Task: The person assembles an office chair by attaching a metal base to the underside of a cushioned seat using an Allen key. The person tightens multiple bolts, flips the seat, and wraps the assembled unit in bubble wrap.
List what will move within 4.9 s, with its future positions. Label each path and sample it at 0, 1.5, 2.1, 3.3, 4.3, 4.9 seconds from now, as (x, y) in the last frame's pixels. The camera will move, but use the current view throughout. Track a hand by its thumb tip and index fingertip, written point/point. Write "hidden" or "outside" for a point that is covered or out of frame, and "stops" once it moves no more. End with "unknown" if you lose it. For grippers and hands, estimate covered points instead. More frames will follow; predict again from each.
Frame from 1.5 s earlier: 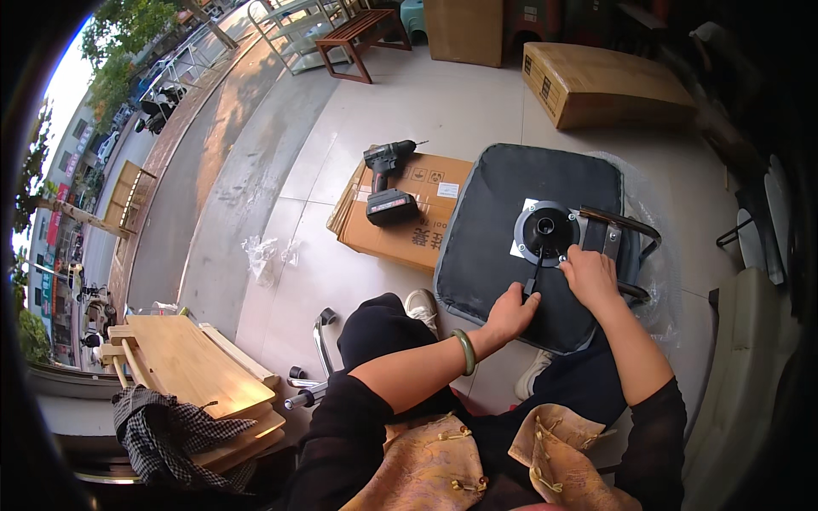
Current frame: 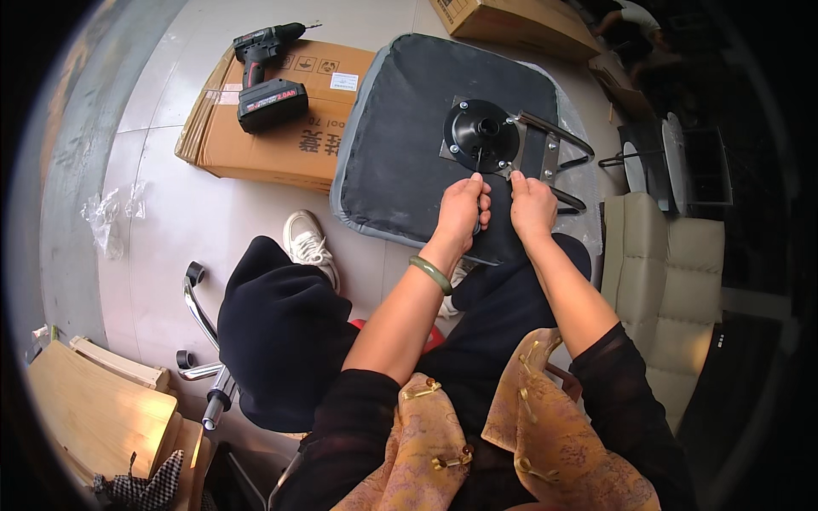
gray cushioned chair seat with bubble-wrapped backrest: (458, 147) (458, 147) (458, 147) (487, 155) (601, 152) (673, 149)
metal Allen key: (502, 171) (504, 79) hidden (311, 136) stops
left hand: (478, 173)/(487, 190) (508, 88)/(500, 92) (304, 137)/(304, 132) (454, 160)/(447, 170) (511, 192)/(496, 202) (544, 214)/(535, 215)
right hand: (515, 172)/(519, 191) (523, 237)/(513, 234) (538, 240)/(537, 239) (551, 189)/(541, 192) (652, 198)/(646, 213) (711, 250)/(714, 234)

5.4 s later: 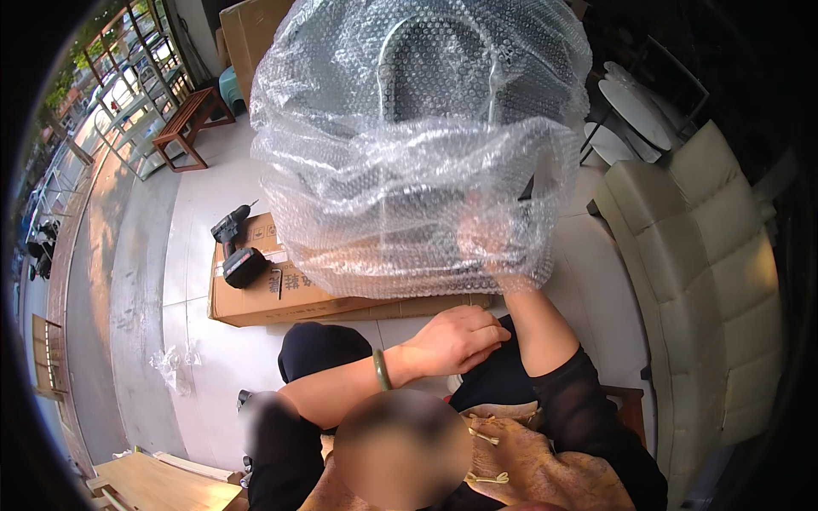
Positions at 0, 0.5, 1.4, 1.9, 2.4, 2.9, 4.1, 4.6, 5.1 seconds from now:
gray cushioned chair seat with bubble-wrapped backrest: (415, 153) (423, 178) (592, 235) (639, 301) (628, 335) (591, 309) stops
black cordless drill: (236, 247) (236, 247) (236, 247) (236, 247) (236, 247) (236, 247) (236, 247) (241, 247) (286, 219)
left hand: (480, 340)/(491, 329) (435, 336)/(451, 312) (609, 296)/(615, 265) (609, 338)/(624, 318) (574, 375)/(579, 368) (515, 243)/(513, 235) (313, 247)/(297, 227) (259, 287)/(248, 254) (297, 248)/(295, 219)
right hand: (466, 222)/(459, 203) (497, 247)/(495, 244) (531, 295)/(530, 296) (583, 352)/(581, 354) (568, 398)/(566, 400) (490, 385)/(488, 384) (388, 281)/(384, 270) (357, 256)/(358, 248) (351, 220)/(352, 235)

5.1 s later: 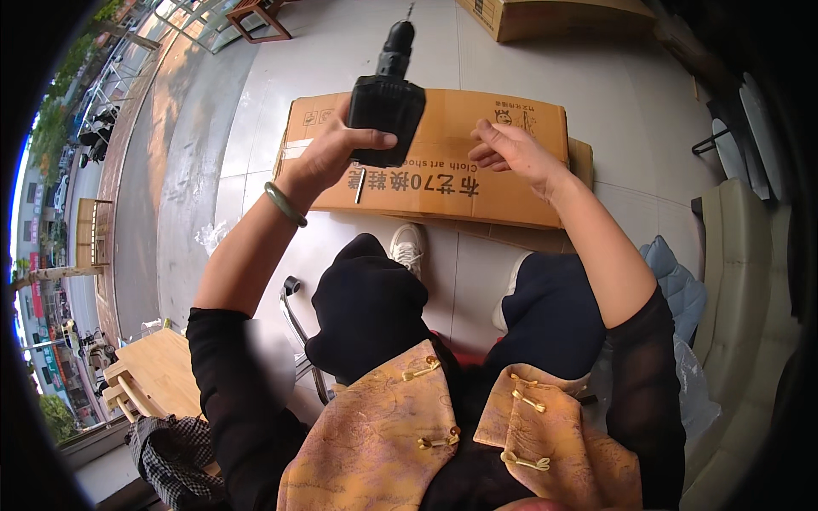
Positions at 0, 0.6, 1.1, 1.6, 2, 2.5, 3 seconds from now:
black cordless drill: (386, 102) (602, 273) (563, 316) (580, 289) stops
left hand: (395, 143)/(397, 104) (398, 168)/(380, 148) (353, 173)/(346, 169) (365, 176)/(362, 170) (377, 179)/(379, 175) (314, 189)/(310, 188) (289, 198)/(299, 208)
right hand: (474, 124)/(468, 141) (592, 267)/(598, 268) (560, 312)/(568, 316) (552, 248)/(546, 258) (565, 220)/(563, 228) (578, 178)/(570, 185) (582, 194)/(587, 204)

